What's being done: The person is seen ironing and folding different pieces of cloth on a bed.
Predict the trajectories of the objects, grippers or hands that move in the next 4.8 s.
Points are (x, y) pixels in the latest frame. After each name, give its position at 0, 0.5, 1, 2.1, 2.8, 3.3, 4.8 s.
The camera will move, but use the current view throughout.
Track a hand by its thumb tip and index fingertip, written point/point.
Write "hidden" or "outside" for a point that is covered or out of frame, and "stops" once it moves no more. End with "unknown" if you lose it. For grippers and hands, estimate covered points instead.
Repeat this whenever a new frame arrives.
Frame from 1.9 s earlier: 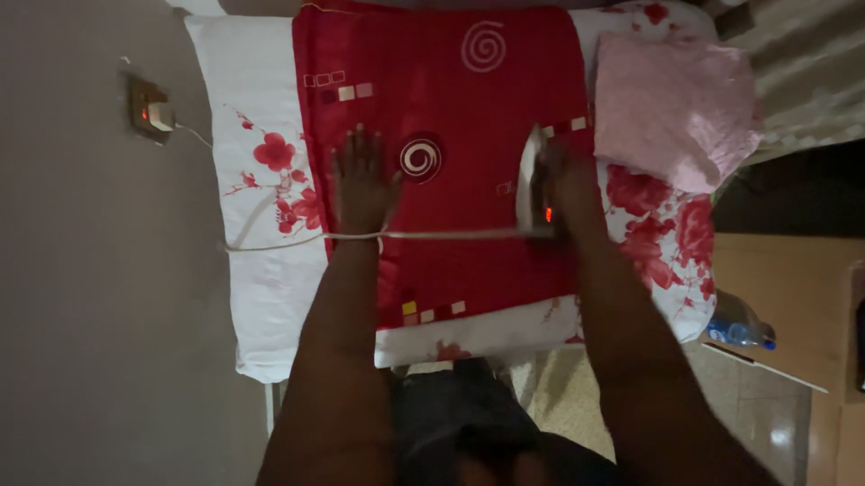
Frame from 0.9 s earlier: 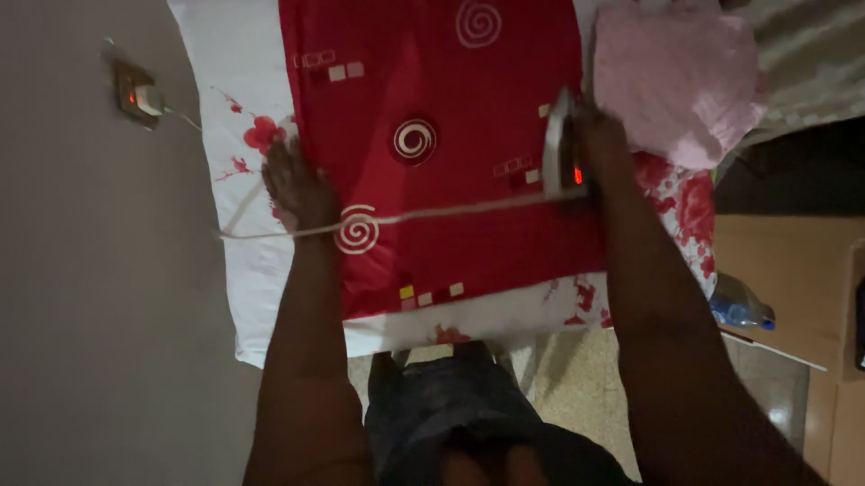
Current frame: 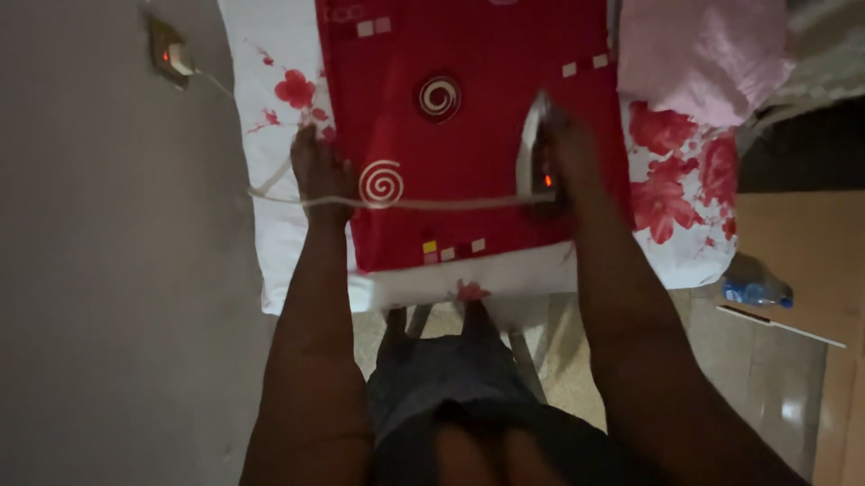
corded electric iron: (539, 159) (476, 237) (428, 207) (399, 198) (446, 193) (449, 55) (494, 59)
left hand: (344, 162)/(321, 134) (351, 158)/(320, 124) (347, 163)/(335, 147) (329, 155)/(325, 135) (362, 139)/(329, 117) (339, 141)/(326, 126) (334, 148)/(321, 115)
right hand: (549, 127)/(544, 133) (474, 210)/(480, 217) (422, 176)/(415, 176) (390, 168)/(395, 177) (442, 163)/(442, 165) (451, 22)/(450, 21) outside/(489, 17)

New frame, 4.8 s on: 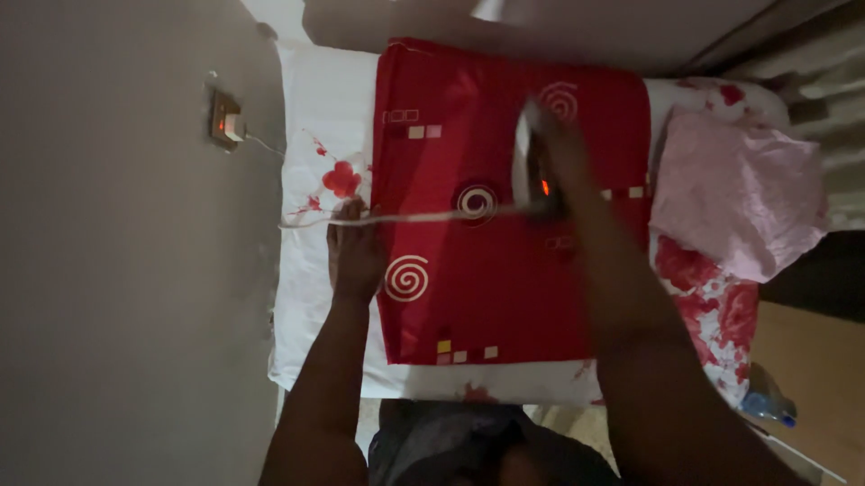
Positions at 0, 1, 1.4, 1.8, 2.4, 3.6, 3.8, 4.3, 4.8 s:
corded electric iron: (535, 165) (594, 230) (612, 144) (613, 246) (556, 243) (319, 171) (313, 201) (298, 196) (298, 196)
red cloth with spirals and squares: (511, 209) (511, 209) (511, 209) (511, 209) (511, 209) (511, 209) (511, 209) (511, 209) (471, 184)
left hand: (379, 235)/(372, 205) (377, 231)/(374, 206) (375, 233)/(368, 204) (378, 236)/(374, 211) (371, 242)/(367, 224) (381, 336)/(362, 305) (387, 330)/(361, 300) (379, 286)/(366, 269) (380, 196)/(354, 182)
right hand: (544, 116)/(534, 128) (608, 197)/(603, 213) (626, 123)/(633, 116) (636, 209)/(630, 215) (569, 208)/(566, 223) (315, 217)/(317, 195) (306, 247)/(301, 235) (373, 270)/(370, 246) (563, 181)/(576, 179)

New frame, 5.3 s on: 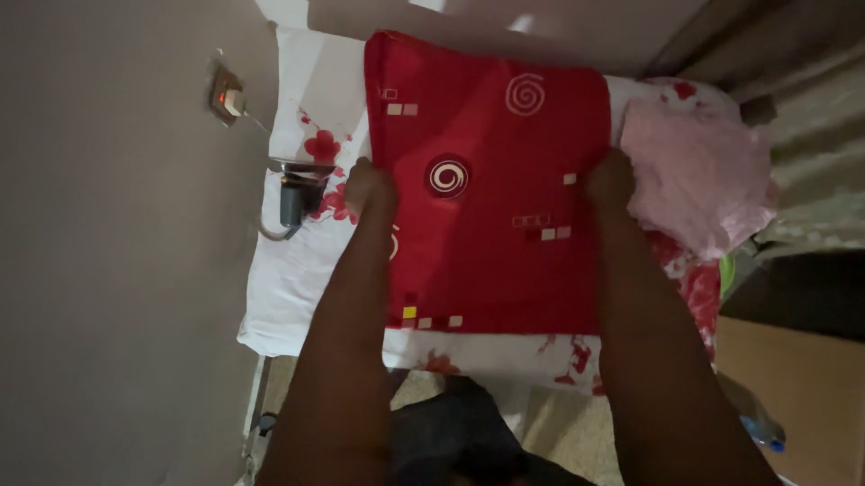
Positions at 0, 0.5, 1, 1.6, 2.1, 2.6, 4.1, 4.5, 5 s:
corded electric iron: (297, 189) (297, 189) (297, 189) (297, 189) (297, 189) (255, 225) (530, 197) (536, 189) (492, 228)
red cloth with spirals and squares: (487, 186) (488, 187) (499, 191) (494, 214) (487, 225) (487, 225) (454, 249) stops
left hand: (376, 174)/(366, 170) (383, 193)/(373, 187) (368, 242)/(369, 243) (363, 308)/(363, 306) (319, 298)/(325, 306) (185, 281)/(188, 282) (337, 175)/(326, 178) (339, 179)/(333, 179) (341, 179)/(336, 180)
right hand: (578, 163)/(591, 159) (612, 158)/(610, 165) (644, 238)/(637, 234) (619, 303)/(632, 303) (388, 264)/(396, 245) (227, 257)/(243, 248) (534, 172)/(547, 168) (542, 168)/(548, 162) (509, 199)/(503, 208)

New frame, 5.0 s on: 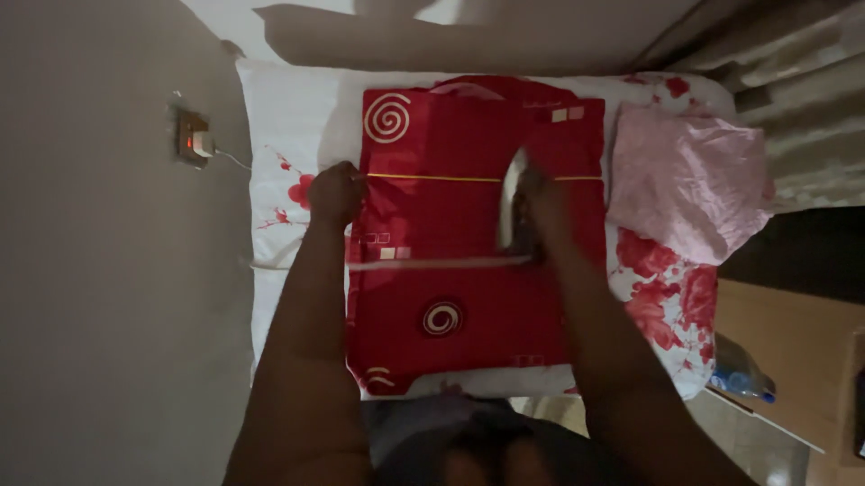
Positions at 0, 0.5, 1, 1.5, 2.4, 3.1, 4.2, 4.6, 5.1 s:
corded electric iron: (518, 209) (495, 152) (455, 187) (424, 219) (410, 215) (386, 235) (528, 178) (560, 162) (584, 196)
red cloth with spirals and squares: (476, 227) (481, 224) (492, 219) (491, 223) (470, 229) stops
left hand: (360, 178)/(353, 179) (363, 174)/(352, 176) (360, 172)/(355, 174) (361, 177)/(357, 176) (354, 168)/(354, 177) (343, 161)/(344, 169) (394, 173)/(390, 122) (398, 167)/(385, 115) (396, 167)/(384, 114)
right hand: (533, 178)/(526, 186) (506, 104)/(495, 132) (455, 146)/(447, 171) (418, 188)/(418, 189) (391, 195)/(393, 196) (374, 213)/(376, 218) (536, 159)/(536, 153) (568, 135)/(575, 136) (596, 165)/(593, 171)

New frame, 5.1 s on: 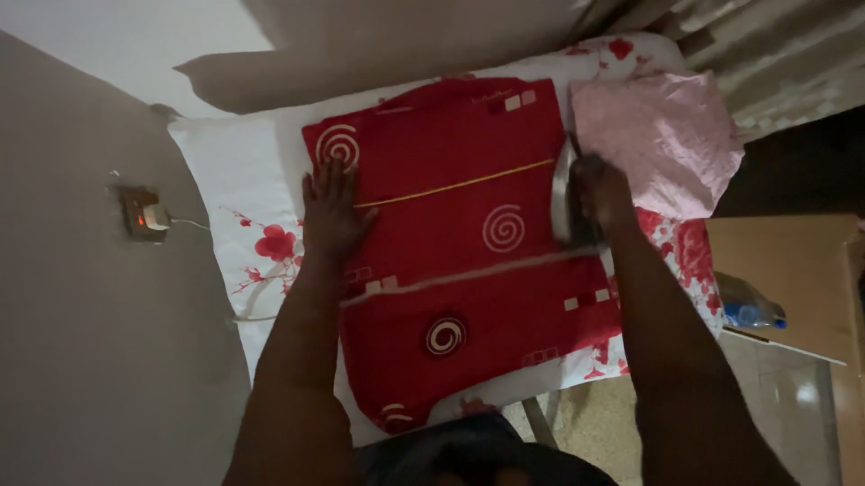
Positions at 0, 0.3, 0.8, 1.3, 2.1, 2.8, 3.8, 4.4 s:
corded electric iron: (573, 197) (567, 188) (520, 206) (486, 259) (267, 225) (239, 251) stops
red cloth with spirals and squares: (456, 243) (456, 243) (456, 243) (456, 243) (456, 243) (456, 243) (469, 261) (512, 296)
left hand: (375, 211)/(352, 162) (374, 206)/(349, 158) (371, 221)/(346, 173) (333, 282)/(303, 249) (239, 416)/(215, 395) (303, 371)/(285, 346) (358, 234)/(354, 229) (326, 349)/(327, 321)
right hand: (578, 170)/(576, 176) (572, 157)/(569, 167) (519, 173)/(518, 179) (479, 244)/(479, 251) (237, 299)/(240, 282) (284, 315)/(278, 278) (560, 142)/(558, 139) (716, 163)/(714, 153)

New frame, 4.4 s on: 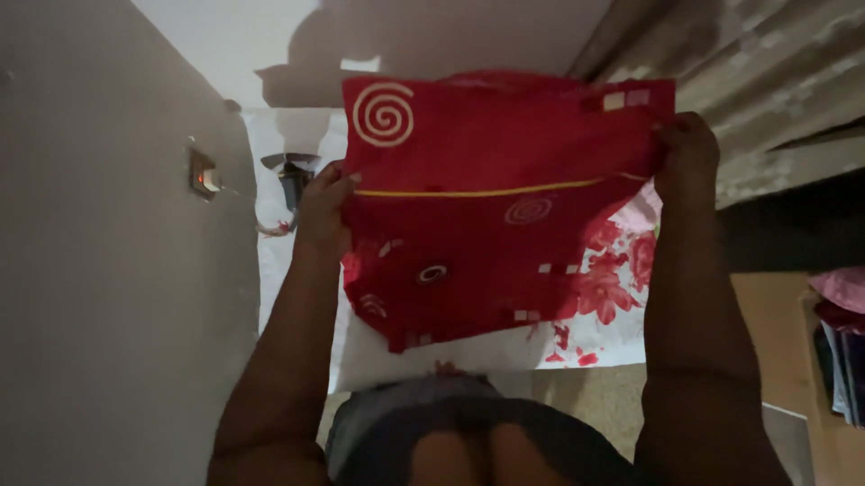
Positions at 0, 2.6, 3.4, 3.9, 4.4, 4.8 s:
red cloth with spirals and squares: (493, 203) (546, 225) (476, 237) (464, 233) (483, 223) (489, 237)
left hand: (354, 178)/(358, 164) (316, 272)/(305, 275) (354, 344)/(361, 331) (405, 359)/(404, 337) (388, 348)/(388, 323) (364, 329)/(361, 314)

